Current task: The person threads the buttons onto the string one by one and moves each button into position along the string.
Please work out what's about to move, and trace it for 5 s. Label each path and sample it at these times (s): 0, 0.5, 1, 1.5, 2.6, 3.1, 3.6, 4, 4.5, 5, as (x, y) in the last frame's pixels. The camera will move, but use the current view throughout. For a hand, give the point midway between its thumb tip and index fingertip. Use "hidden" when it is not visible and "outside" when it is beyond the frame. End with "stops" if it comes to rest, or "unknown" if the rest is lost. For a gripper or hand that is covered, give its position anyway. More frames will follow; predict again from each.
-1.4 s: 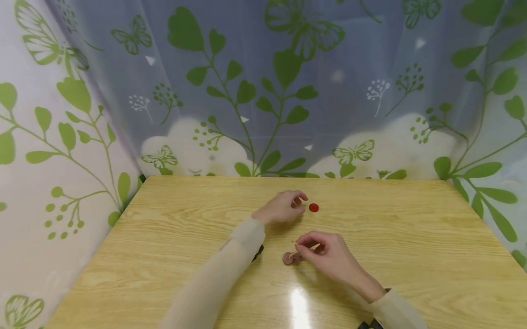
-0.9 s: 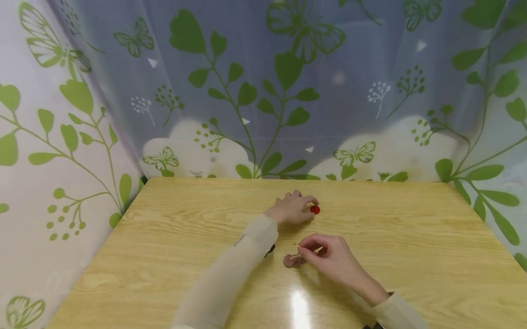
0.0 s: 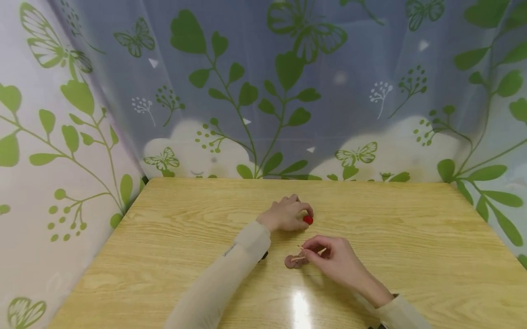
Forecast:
red button: (308, 219) (301, 218) (294, 217) (290, 221) (281, 231) (281, 233) (281, 237) (283, 242) (284, 245) (285, 247)
left hand: (308, 218) (301, 216) (295, 216) (291, 220) (283, 229) (283, 231) (281, 233) (282, 237) (282, 241) (284, 243)

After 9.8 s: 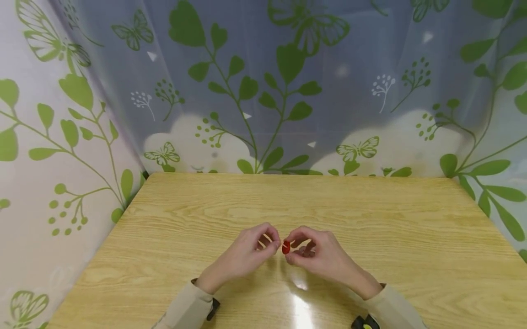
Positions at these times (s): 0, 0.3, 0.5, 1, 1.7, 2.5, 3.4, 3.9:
left hand: (279, 239) (275, 238) (272, 235) (267, 228) (267, 226) (268, 231) (265, 234) (262, 234)
right hand: (286, 247) (285, 248) (285, 246) (281, 239) (283, 241) (285, 248) (293, 243) (315, 241)

